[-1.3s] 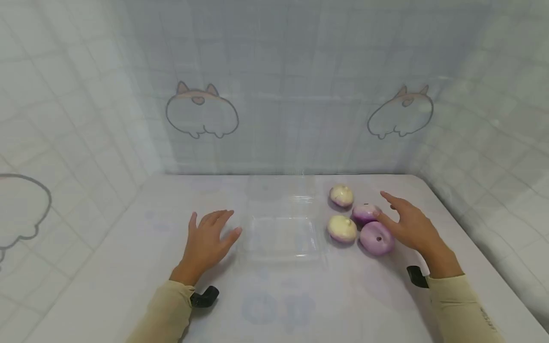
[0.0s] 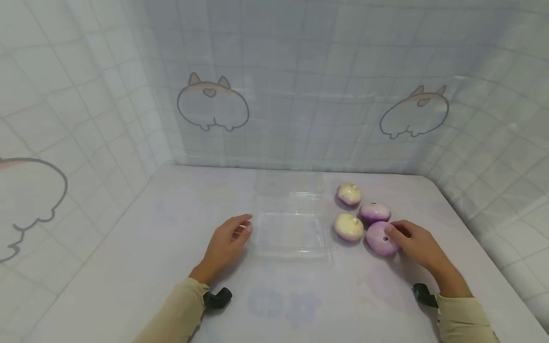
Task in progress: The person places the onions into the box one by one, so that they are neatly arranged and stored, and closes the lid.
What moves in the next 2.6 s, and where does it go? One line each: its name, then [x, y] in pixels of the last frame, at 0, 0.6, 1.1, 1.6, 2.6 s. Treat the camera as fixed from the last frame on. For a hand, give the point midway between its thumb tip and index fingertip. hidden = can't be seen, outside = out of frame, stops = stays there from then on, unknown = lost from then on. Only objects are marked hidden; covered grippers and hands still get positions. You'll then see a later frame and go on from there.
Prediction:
purple onion: [383, 238] [382, 238] [384, 235] [385, 233] [384, 219]
right hand: [383, 228] [385, 232] [386, 228] [387, 227] [387, 217]

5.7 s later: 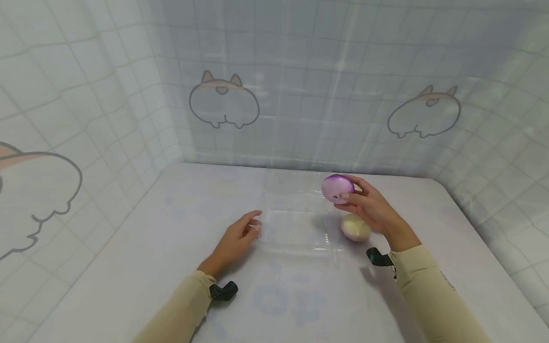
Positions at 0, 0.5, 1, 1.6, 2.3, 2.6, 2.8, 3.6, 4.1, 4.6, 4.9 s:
purple onion: [338, 189] [331, 187] [323, 182] [313, 189] [310, 186] [299, 192] [293, 196] [281, 207] [283, 208] [284, 210] [282, 213]
right hand: [335, 187] [328, 181] [322, 170] [310, 178] [306, 180] [295, 187] [287, 191] [272, 205] [274, 207] stops

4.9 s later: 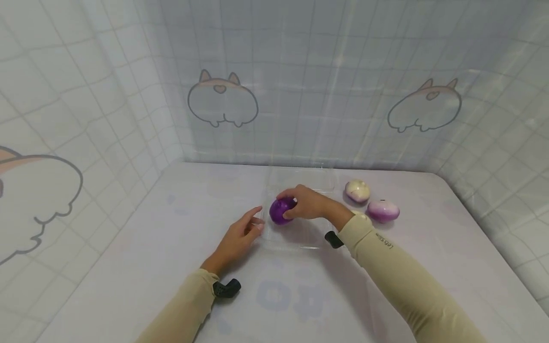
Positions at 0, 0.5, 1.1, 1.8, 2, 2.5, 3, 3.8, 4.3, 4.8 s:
right hand: [273, 208] [275, 207] [279, 208] [281, 206] [287, 201] [309, 194] [339, 196] [366, 211] [370, 219] [363, 224]

